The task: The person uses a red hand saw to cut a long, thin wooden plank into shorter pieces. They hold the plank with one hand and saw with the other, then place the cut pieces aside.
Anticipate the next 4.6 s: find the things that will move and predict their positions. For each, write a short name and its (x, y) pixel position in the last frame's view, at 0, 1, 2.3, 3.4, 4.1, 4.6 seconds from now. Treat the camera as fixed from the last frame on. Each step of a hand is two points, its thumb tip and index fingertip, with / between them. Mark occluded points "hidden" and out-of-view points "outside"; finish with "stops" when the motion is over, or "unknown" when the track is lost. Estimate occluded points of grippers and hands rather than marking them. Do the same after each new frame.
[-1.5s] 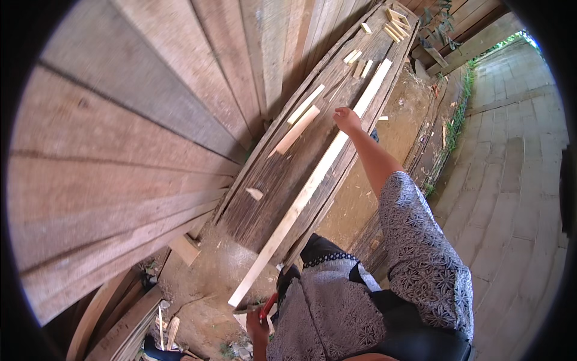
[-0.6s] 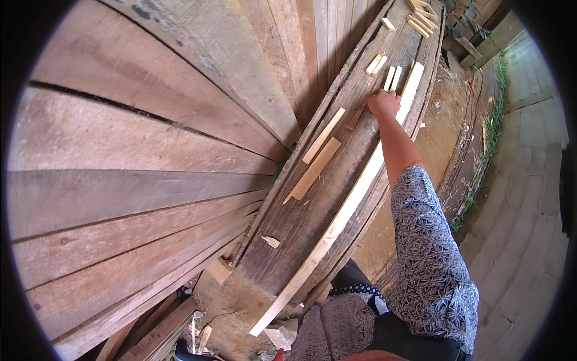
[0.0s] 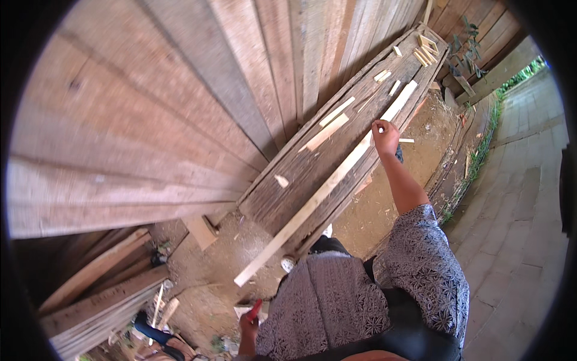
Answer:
red-handled hand saw: (256, 310) (256, 320) (300, 274) (276, 280) (272, 280) (267, 281)
long thin wooden plank: (335, 177) (330, 170) (326, 170) (324, 177) stops
short wooden block: (380, 129) hidden (247, 262) (246, 267) stops
left hand: (257, 315)/(254, 313) (252, 332)/(247, 324) (244, 272)/(236, 266) (244, 278)/(236, 271) stops
right hand: (375, 124)/(377, 121) (251, 266)/(246, 267) (325, 305)/(323, 299) (305, 308)/(304, 301) (303, 309)/(302, 301) (299, 309)/(300, 301)

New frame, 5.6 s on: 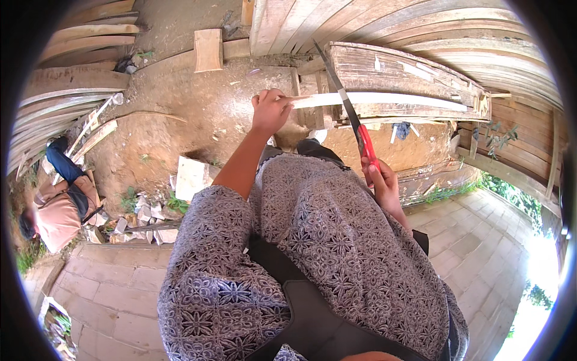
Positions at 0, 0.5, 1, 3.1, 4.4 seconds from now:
red-handled hand saw: (353, 117) (350, 118) (346, 116) (348, 128) (351, 133)
long thin wooden plank: (383, 98) (379, 98) (376, 98) (383, 96) (363, 85)
short wooden block: (298, 99) (289, 104) (285, 105) (302, 98) hidden
left hand: (290, 109)/(291, 100) (285, 111)/(283, 102) (284, 111)/(281, 101) (296, 106)/(295, 97) (291, 112)/(287, 85)
right hand: (370, 166)/(363, 161) (369, 165)/(360, 161) (367, 165)/(359, 160) (362, 172)/(353, 167) (373, 179)/(361, 173)

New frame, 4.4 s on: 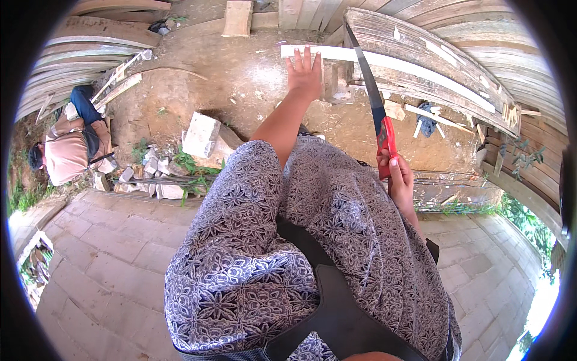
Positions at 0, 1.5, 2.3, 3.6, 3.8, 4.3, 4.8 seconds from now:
red-handled hand saw: (377, 106) (353, 109) (367, 109) (363, 100) (361, 100) (356, 98) (356, 94)
long thin wooden plank: (397, 65) (400, 65) (408, 73) (403, 70) (401, 70) (409, 73) (410, 70)
left hand: (318, 80)/(318, 53) (302, 63)/(301, 46) (312, 65)/(318, 49) (325, 64)/(317, 52) (324, 64)/(317, 52) (305, 63)/(310, 53) (303, 65)/(308, 51)
right hand: (393, 159)/(383, 152) (364, 157)/(354, 153) (378, 159)/(366, 155) (385, 150)/(373, 146) (384, 149)/(372, 145) (372, 147)/(363, 144) (368, 134)/(360, 138)

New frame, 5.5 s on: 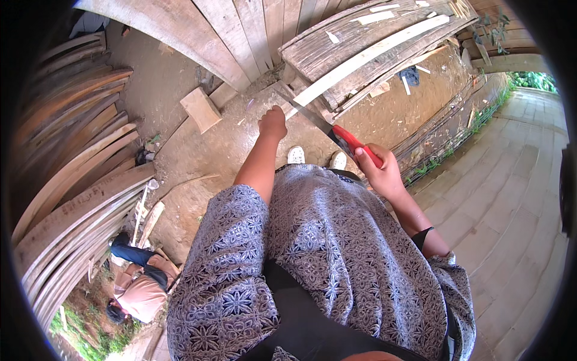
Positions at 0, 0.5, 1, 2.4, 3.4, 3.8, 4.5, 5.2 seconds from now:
red-handled hand saw: (329, 130) (325, 127) (326, 130) (333, 143) (295, 101) (330, 139) (310, 116) (313, 99)
right hand: (357, 151)/(360, 162) (350, 153)/(357, 165) (355, 155)/(361, 167) (364, 178)/(369, 186) (312, 122)/(320, 128) (355, 172)/(360, 179) (326, 136)/(333, 147) (342, 126)/(340, 137)

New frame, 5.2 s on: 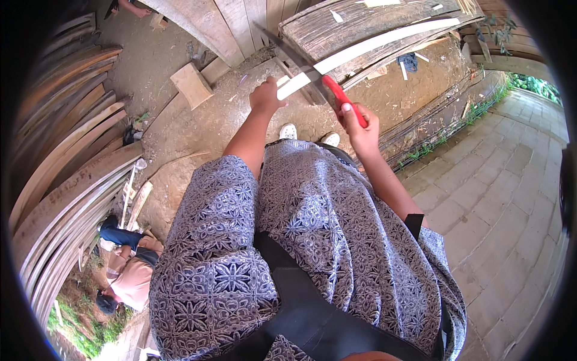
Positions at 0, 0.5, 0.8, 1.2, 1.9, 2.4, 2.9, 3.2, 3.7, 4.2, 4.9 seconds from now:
red-handled hand saw: (316, 77) (405, 125) (409, 158) (399, 167) (391, 185) (398, 181) (435, 164) (432, 159) (427, 149) (430, 142) (420, 135)
long thin wooden plank: (365, 47) (368, 45) (371, 44) (368, 35) (376, 35) (352, 32) stops
short wooden block: (282, 81) (281, 79) (282, 81) (283, 86) (279, 82) (296, 54) (396, 22) (415, 12) outside stops
left hand: (286, 105)/(270, 85) (287, 101)/(269, 83) (287, 102)/(271, 85) (289, 105)/(274, 90) (287, 99)/(269, 85) (305, 62)/(299, 63) (404, 32)/(399, 29) (418, 18)/(412, 12) (427, 18)/(424, 14) (375, 81)/(372, 79) (518, 265)/(537, 255)
right hand: (345, 106)/(341, 117) (418, 156)/(411, 162) (416, 179)/(407, 183) (404, 179)/(396, 185) (392, 189)/(385, 193) (398, 176)/(393, 182) (440, 169)/(433, 173) (422, 186)/(414, 190) (436, 165)/(429, 169) (437, 144)/(435, 152) (424, 134)/(426, 138)

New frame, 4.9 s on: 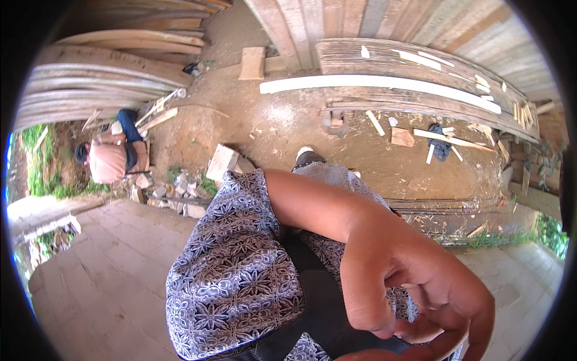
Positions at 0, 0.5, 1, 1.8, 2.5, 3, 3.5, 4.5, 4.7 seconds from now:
red-handled hand saw: (402, 203) (396, 192) (356, 165) (306, 117) (279, 70) (283, 76) (281, 92) (276, 104) (276, 102)
left hand: (375, 338)/outside (210, 295)/(264, 351) (101, 160)/(95, 180) (106, 100)/(115, 110) (308, 109)/(313, 114) (282, 101)/(286, 104) (265, 107)/(270, 106) (255, 117)/(259, 118) (255, 116)/(259, 117)
right hand: (409, 210)/(408, 215) (403, 191)/(403, 196) (365, 178)/(365, 184) (317, 126)/(323, 127) (307, 69)/(313, 70) (307, 73)/(316, 72) (307, 92)/(315, 89) (299, 105)/(312, 101) (299, 103)/(312, 100)

